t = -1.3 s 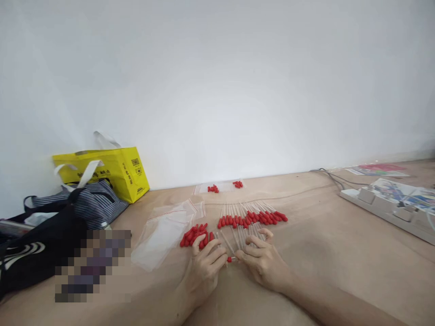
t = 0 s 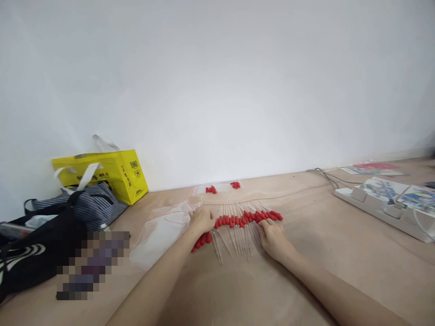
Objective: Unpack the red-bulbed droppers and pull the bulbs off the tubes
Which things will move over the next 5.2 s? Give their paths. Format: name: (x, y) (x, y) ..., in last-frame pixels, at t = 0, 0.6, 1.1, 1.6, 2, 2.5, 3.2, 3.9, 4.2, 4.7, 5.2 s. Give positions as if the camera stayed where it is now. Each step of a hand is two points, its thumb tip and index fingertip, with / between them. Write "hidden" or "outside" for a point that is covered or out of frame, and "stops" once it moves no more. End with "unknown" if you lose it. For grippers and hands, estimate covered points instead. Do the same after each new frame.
red rubber bulb: (217, 224) (220, 221) (214, 241) (222, 252) (223, 256) (213, 251) (176, 234) hidden hidden hidden hidden
clear glass dropper tube: hidden hidden (230, 236) (230, 250) (231, 255) (236, 248) (266, 233) (265, 236) hidden hidden hidden
red rubber bulb: hidden hidden hidden hidden hidden hidden hidden hidden hidden (248, 216) (221, 235)
clear glass dropper tube: hidden hidden hidden hidden hidden hidden hidden hidden hidden (242, 207) (228, 222)
left hand: (214, 217)/(212, 223) (216, 215)/(214, 218) (213, 242)/(214, 247) (223, 253)/(226, 250) (221, 254)/(222, 259) (209, 249)/(218, 253) (182, 229)/(181, 231) (222, 260)/(217, 258) (219, 255)/(217, 257) (220, 248)/(224, 251) (227, 235)/(229, 237)
right hand: (265, 231)/(259, 230) (261, 227)/(258, 228) (248, 236)/(243, 225) (236, 251)/(228, 249) (238, 253)/(233, 256) (243, 246)/(239, 248) (276, 235)/(266, 234) (265, 228)/(260, 231) (261, 213)/(263, 215) (251, 214)/(250, 219) (239, 236)/(239, 247)

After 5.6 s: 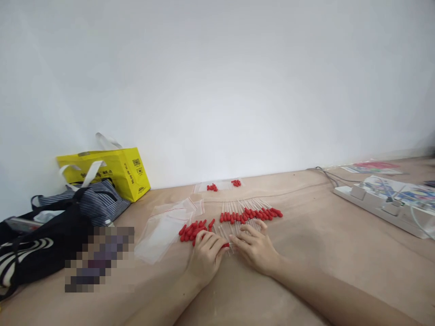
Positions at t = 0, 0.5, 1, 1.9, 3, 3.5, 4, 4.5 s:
red rubber bulb: (225, 245) (228, 248) (228, 251) (186, 220) hidden hidden hidden hidden
clear glass dropper tube: (232, 244) (235, 248) (236, 251) (245, 225) hidden hidden hidden hidden
red rubber bulb: hidden hidden (221, 218) (221, 218) (223, 216) (216, 212) (224, 247) (226, 253)
clear glass dropper tube: hidden hidden hidden hidden hidden (225, 201) (231, 246) (232, 252)
left hand: (225, 245)/(227, 247) (225, 247)/(224, 255) (224, 248)/(224, 258) (186, 224)/(182, 222) (222, 213)/(218, 218) (215, 215)/(215, 218) (222, 248)/(225, 244) (225, 251)/(223, 257)
right hand: (236, 244)/(230, 239) (238, 246)/(237, 249) (240, 248)/(238, 252) (255, 232)/(244, 227) (260, 222)/(255, 224) (255, 227)/(250, 226) (236, 246)/(228, 244) (238, 250)/(235, 255)

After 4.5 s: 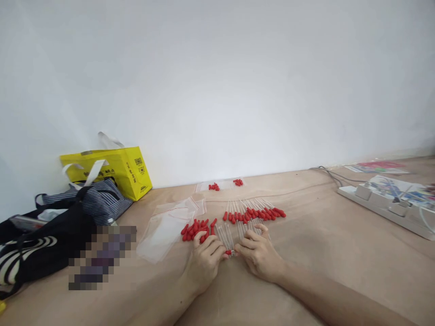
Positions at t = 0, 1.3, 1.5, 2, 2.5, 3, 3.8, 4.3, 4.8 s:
red rubber bulb: (228, 253) (182, 219) (184, 217) hidden hidden hidden hidden hidden hidden
clear glass dropper tube: (235, 252) (230, 232) (229, 233) hidden hidden hidden hidden hidden hidden
red rubber bulb: hidden hidden hidden (226, 214) (217, 229) (227, 248) (217, 245) (190, 220) (184, 227)
clear glass dropper tube: hidden hidden hidden hidden (234, 221) (234, 247) (240, 243) (236, 224) (230, 232)
left hand: (228, 251)/(226, 257) (188, 218)/(188, 224) (189, 215)/(189, 219) (227, 214)/(224, 218) (217, 230)/(216, 232) (228, 249)/(231, 246) (217, 245)/(221, 251) (191, 224)/(194, 217) (191, 224)/(190, 223)
right hand: (241, 250)/(238, 254) (233, 239)/(229, 238) (232, 237)/(229, 238) (261, 223)/(256, 225) (251, 232)/(245, 223) (240, 245)/(232, 245) (246, 243)/(244, 247) (247, 235)/(234, 226) (233, 237)/(229, 238)

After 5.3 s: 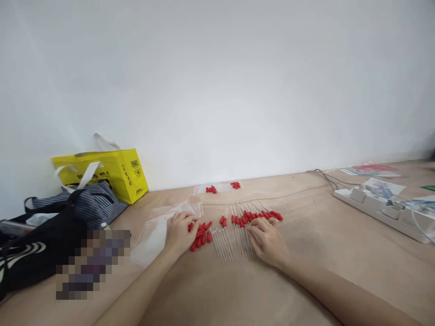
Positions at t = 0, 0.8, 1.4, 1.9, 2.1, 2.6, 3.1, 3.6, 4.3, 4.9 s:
red rubber bulb: (222, 220) (212, 216) (220, 252) (215, 253) (213, 248) (195, 217) hidden hidden hidden hidden
clear glass dropper tube: hidden (221, 210) (228, 251) (231, 250) (237, 238) (230, 229) (229, 234) hidden hidden hidden
red rubber bulb: (225, 223) (225, 223) (225, 223) (225, 223) (225, 223) (225, 223) (225, 223) (224, 217) (222, 247) (225, 254)
clear glass dropper tube: hidden hidden hidden hidden hidden (228, 210) (228, 210) (228, 208) (230, 245) (232, 253)
left hand: (197, 221)/(198, 223) (214, 217)/(213, 220) (221, 252)/(224, 253) (212, 251)/(214, 258) (209, 249)/(215, 250) (193, 220)/(194, 217) (209, 217)/(208, 222) (224, 216)/(220, 221) (223, 247)/(223, 249) (223, 251)/(224, 256)
right hand: (251, 232)/(247, 234) (257, 230)/(250, 227) (237, 250)/(227, 250) (243, 250)/(238, 253) (251, 242)/(240, 241) (240, 240)/(230, 231) (231, 235)/(228, 237) (256, 220)/(256, 229) (236, 245)/(230, 245) (240, 250)/(236, 254)

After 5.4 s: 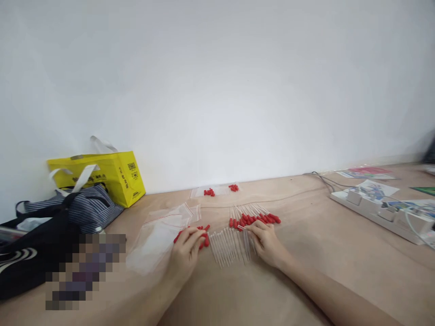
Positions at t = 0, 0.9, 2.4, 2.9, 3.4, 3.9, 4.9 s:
red rubber bulb: (203, 235) (175, 235) hidden hidden hidden hidden hidden
clear glass dropper tube: (243, 227) (233, 237) hidden hidden hidden hidden hidden
red rubber bulb: hidden hidden (222, 246) (224, 259) (226, 264) (193, 233) (168, 241)
clear glass dropper tube: hidden hidden (235, 242) (232, 260) (234, 263) (248, 233) hidden
left hand: (200, 237)/(205, 234) (174, 231)/(176, 234) (219, 245)/(220, 246) (225, 259)/(223, 264) (225, 263)/(224, 271) (191, 238)/(198, 232) (162, 232)/(160, 227)
right hand: (253, 233)/(244, 234) (236, 242)/(232, 240) (241, 245)/(236, 231) (240, 258)/(236, 261) (242, 262)/(239, 266) (255, 237)/(247, 238) (255, 214)/(251, 216)

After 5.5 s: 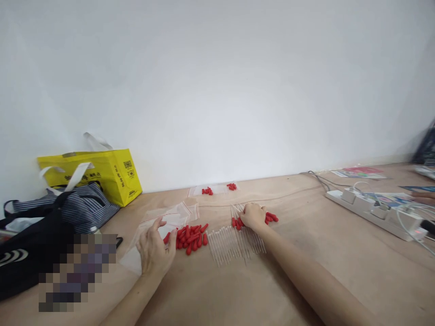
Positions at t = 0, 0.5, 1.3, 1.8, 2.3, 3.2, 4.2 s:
red rubber bulb: (243, 216) (236, 237) (223, 253) (213, 252) (174, 226) hidden hidden
clear glass dropper tube: (237, 209) (227, 216) (230, 252) (241, 241) (251, 226) hidden hidden
left hand: (173, 229)/(164, 218) (238, 230)/(244, 235) (225, 253)/(225, 253) (213, 252)/(215, 258) (174, 228)/(173, 224) (193, 235)/(194, 231) (259, 251)/(263, 243)
right hand: (243, 211)/(245, 214) (236, 233)/(237, 241) (237, 250)/(232, 251) (247, 242)/(242, 246) (258, 232)/(250, 223) (244, 222)/(242, 231) (252, 215)/(257, 218)

